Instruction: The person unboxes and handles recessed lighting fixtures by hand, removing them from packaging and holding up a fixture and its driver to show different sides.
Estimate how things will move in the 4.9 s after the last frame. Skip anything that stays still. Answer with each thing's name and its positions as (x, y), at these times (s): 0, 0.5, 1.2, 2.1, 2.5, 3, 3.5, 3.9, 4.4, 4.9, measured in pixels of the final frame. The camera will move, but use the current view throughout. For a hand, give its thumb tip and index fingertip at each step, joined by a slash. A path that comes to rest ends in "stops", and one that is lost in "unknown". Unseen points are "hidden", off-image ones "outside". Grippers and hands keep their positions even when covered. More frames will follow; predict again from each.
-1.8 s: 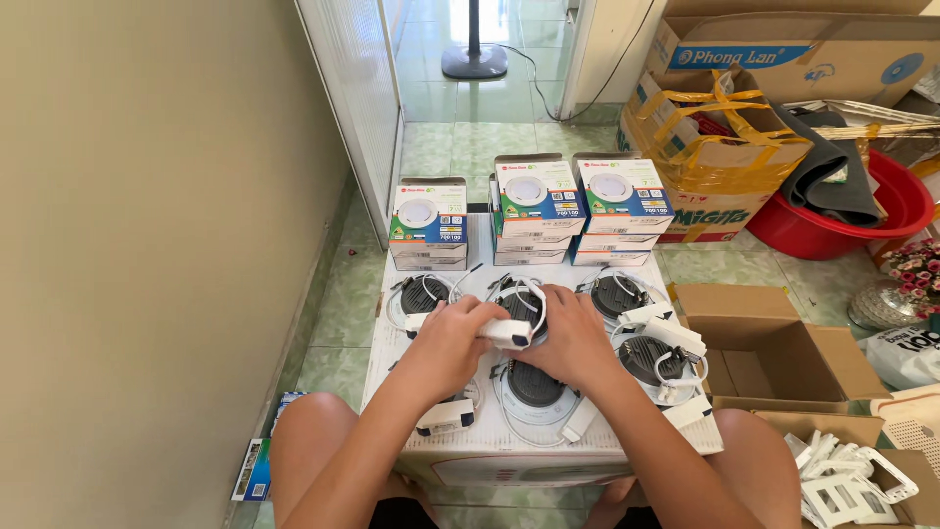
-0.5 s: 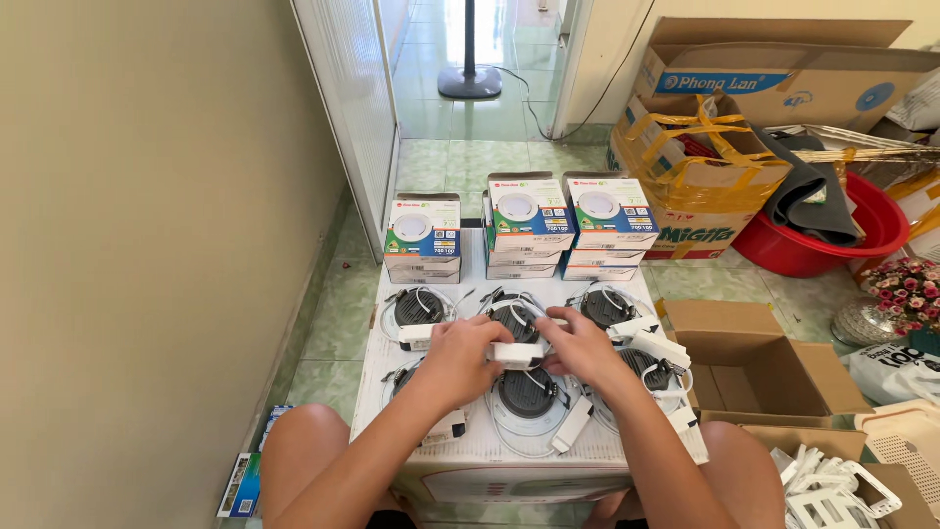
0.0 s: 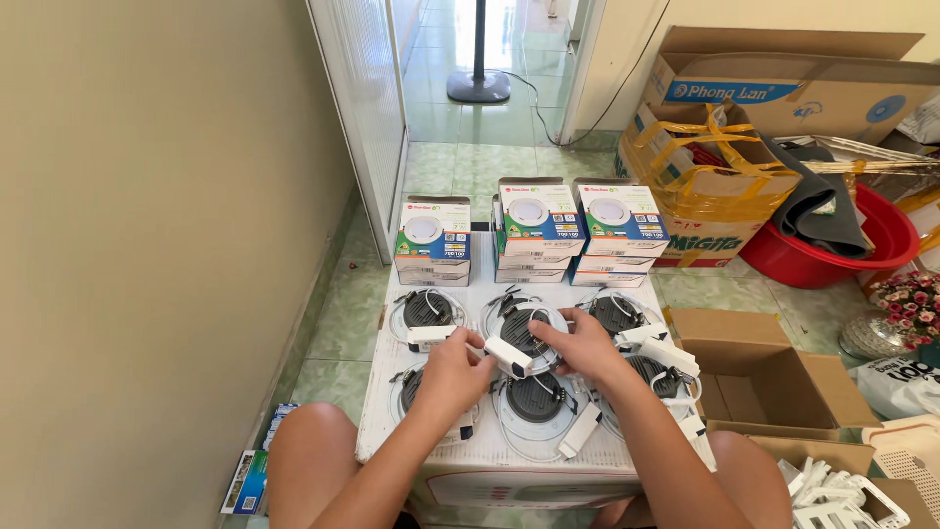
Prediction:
round recessed light with white driver: (526, 332) (525, 322) (541, 383) (544, 403) (543, 398) (533, 393) (535, 393) (541, 398) (580, 387) (672, 401)
left hand: (491, 361)/(483, 348) (495, 339)/(490, 328) (521, 381)/(503, 344) (534, 406)/(507, 345) (530, 400)/(495, 337) (516, 389)/(500, 344) (522, 386)/(498, 346) (531, 394)/(511, 351) (474, 271)/(453, 255) (436, 228)/(392, 234)
right hand: (530, 322)/(555, 320) (536, 328)/(552, 316) (591, 339)/(580, 319) (564, 350)/(563, 358) (566, 344)/(536, 340) (576, 392)/(556, 353) (579, 411)/(560, 366) (574, 417)/(569, 374) (614, 409)/(612, 367) (709, 437)/(713, 390)

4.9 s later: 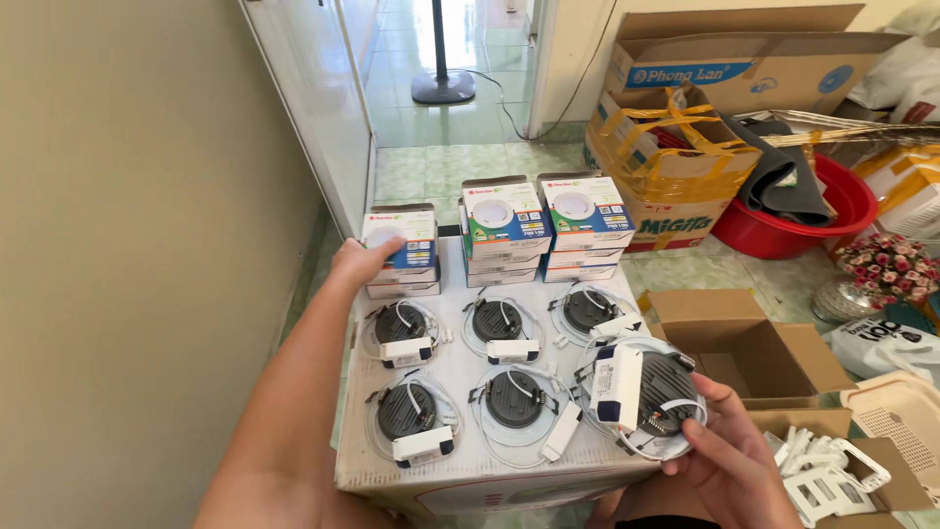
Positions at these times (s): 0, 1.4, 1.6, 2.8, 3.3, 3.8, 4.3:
round recessed light with white driver: (651, 394) (564, 384) (555, 364) (531, 323) (524, 347) (525, 354) (520, 354)
white and blue light carton: (399, 240) (515, 503) (513, 489) (513, 401) (504, 403) stops
left hand: (401, 239)/(358, 249) (493, 473)/(485, 411) (518, 414)/(470, 386) (502, 369)/(489, 325) (490, 383)/(485, 332) stops
right hand: (690, 427)/(689, 379) (597, 416)/(606, 354) (584, 400)/(596, 338) (558, 355)/(576, 297) (565, 364)/(562, 344) (574, 353)/(555, 333) (560, 356)/(552, 333)

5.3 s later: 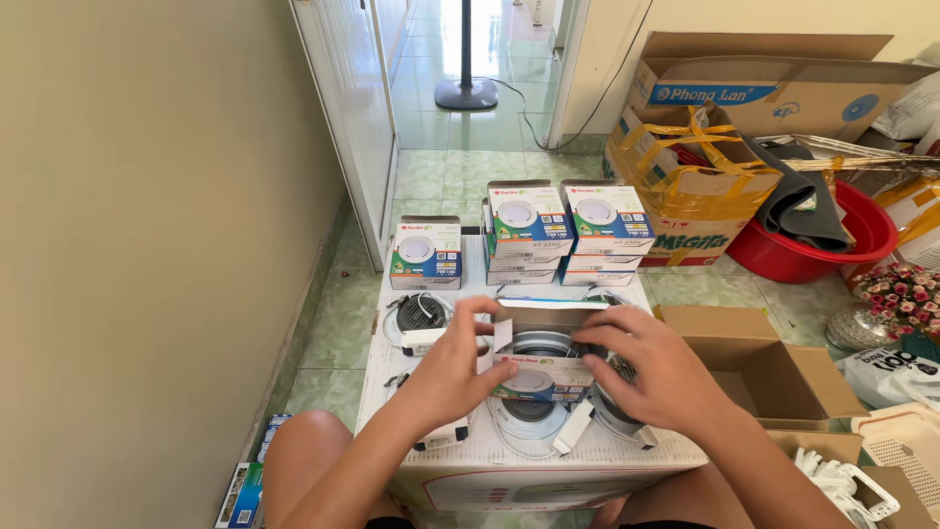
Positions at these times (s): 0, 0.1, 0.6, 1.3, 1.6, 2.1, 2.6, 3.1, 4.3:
white and blue light carton: (540, 373) (537, 376) (533, 346) (555, 328) stops
small white wire connector: hidden hidden hidden hidden hidden (486, 301) (592, 341) (611, 339) (603, 335)
left hand: (515, 370)/(498, 313) (518, 378)/(489, 309) (508, 321)/(492, 314) (459, 327)/(457, 318) (449, 331)/(455, 330) (486, 312)/(486, 303) (589, 357)/(594, 318) (605, 361)/(605, 321) (597, 350)/(601, 320)
right hand: (590, 355)/(580, 344) (592, 360)/(591, 334) (557, 333)/(576, 297) (584, 333)/(589, 309) (621, 346)/(617, 334) (603, 358)/(598, 344) (598, 365)/(594, 327) (616, 360)/(610, 323) (602, 361)/(605, 325)

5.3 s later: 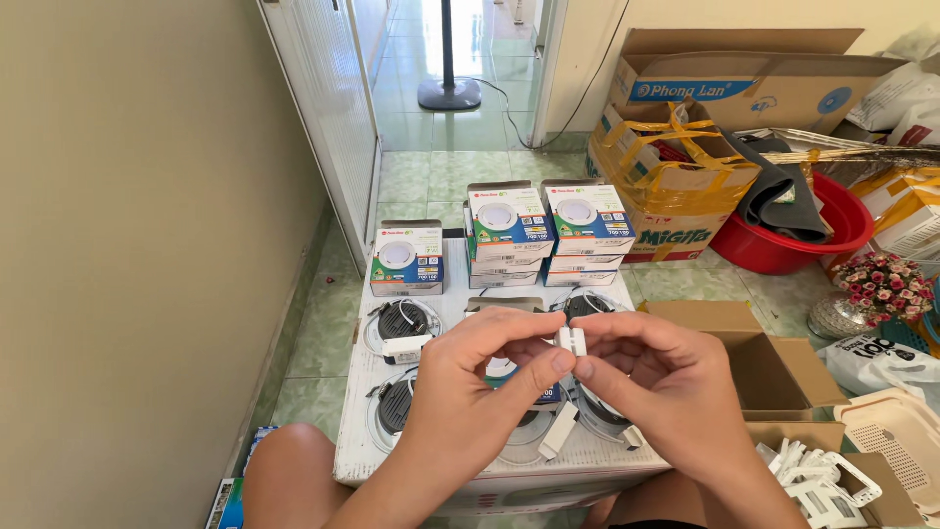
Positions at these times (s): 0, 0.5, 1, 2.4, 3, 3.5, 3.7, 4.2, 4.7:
right hand: (579, 370)/(576, 325) (586, 361)/(576, 341) (583, 373)/(584, 342) (581, 375)/(589, 331) (575, 370)/(586, 332) (574, 371)/(577, 332) stops

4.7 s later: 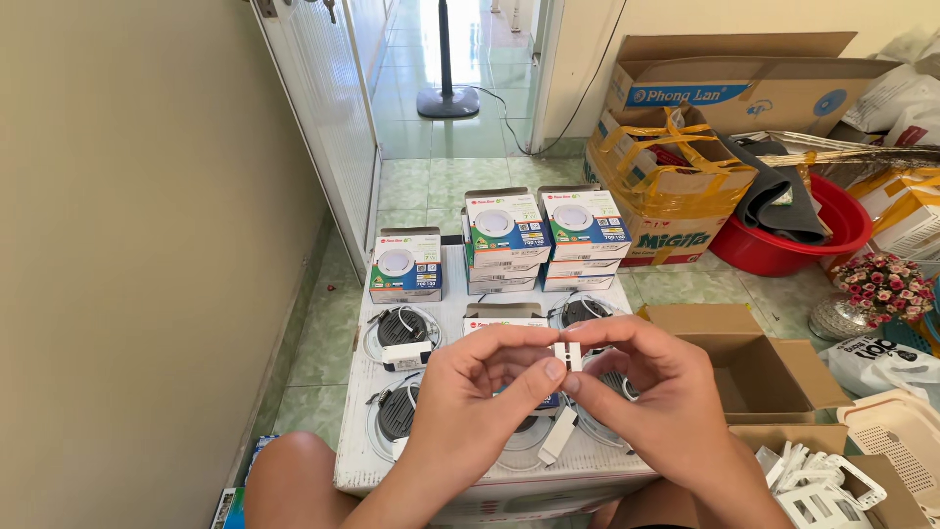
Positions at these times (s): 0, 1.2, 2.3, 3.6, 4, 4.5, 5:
white and blue light carton: (505, 332) (505, 332) (508, 363) (521, 361) stops
left hand: (560, 370)/(559, 341) (561, 364)/(558, 351) (480, 351)/(440, 340) (496, 392)/(483, 350) (495, 384)/(479, 334) (494, 372)/(485, 333) (499, 356)/(504, 338)
right hand: (570, 377)/(573, 339) (568, 373)/(568, 336) (553, 357)/(555, 336) (582, 360)/(564, 341) (582, 339)/(591, 328) (577, 326)/(563, 305) (561, 349)/(554, 339)

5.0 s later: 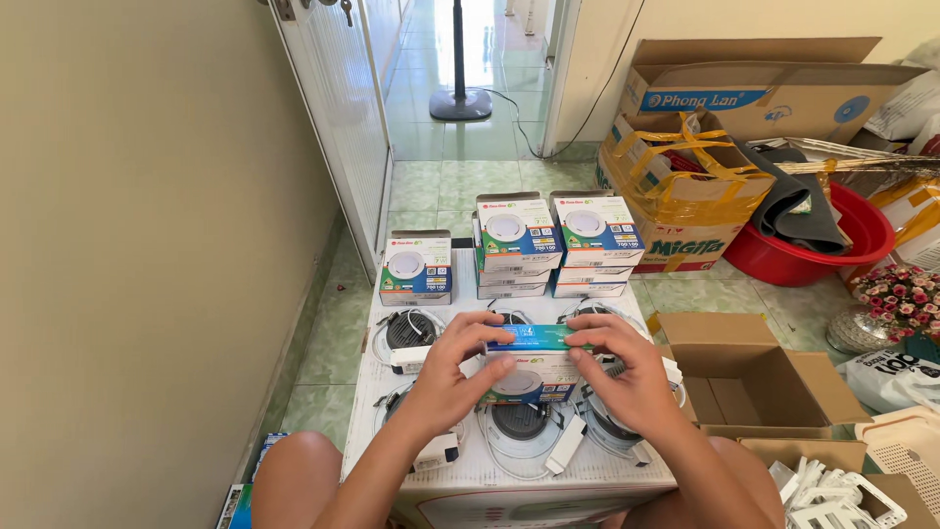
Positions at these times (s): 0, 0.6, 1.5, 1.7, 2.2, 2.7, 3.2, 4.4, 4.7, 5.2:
white and blue light carton: (530, 364) (526, 351) (454, 276) (421, 253) (428, 277) (414, 299) stops
stack of two light cartons: (417, 269) (417, 269) (389, 266) (331, 252) (372, 247) (408, 253) (413, 251) stops
round recessed light with white driver: (626, 397) (626, 397) (626, 397) (626, 397) (626, 397) (626, 397) (626, 397) (631, 394) (637, 386) (630, 341)
left hand: (509, 360)/(515, 341) (495, 350)/(488, 316) (382, 264)/(367, 273) (320, 253)/(316, 265) (347, 244)/(345, 254) (385, 250)/(379, 260) (385, 249)/(366, 259) (625, 434)/(602, 406) (630, 429)/(604, 398) (582, 384)/(580, 384)
right hand: (572, 354)/(565, 344) (551, 381)/(562, 332) (471, 281)/(481, 269) (429, 252)/(462, 238) (432, 263)/(444, 266) (416, 269)/(446, 259) (420, 289)/(451, 268) (655, 370)/(650, 379) (661, 365)/(655, 370) (658, 341)/(655, 326)

